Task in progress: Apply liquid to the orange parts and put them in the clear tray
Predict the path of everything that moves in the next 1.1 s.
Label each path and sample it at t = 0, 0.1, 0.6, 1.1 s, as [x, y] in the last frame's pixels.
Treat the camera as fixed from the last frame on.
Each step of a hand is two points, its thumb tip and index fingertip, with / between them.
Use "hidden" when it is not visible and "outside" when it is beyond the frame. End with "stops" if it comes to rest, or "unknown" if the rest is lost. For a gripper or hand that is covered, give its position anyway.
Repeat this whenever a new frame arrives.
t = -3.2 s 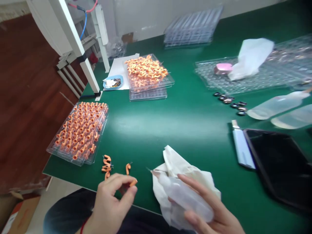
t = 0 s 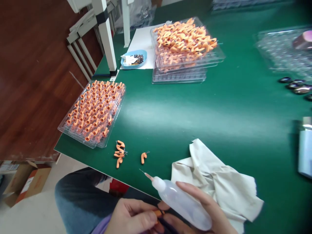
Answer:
small curved orange part: [157, 213] [158, 214] [161, 221] outside
left hand: [157, 214]/[162, 217] [158, 215]/[163, 218] [161, 223]/[164, 224] outside

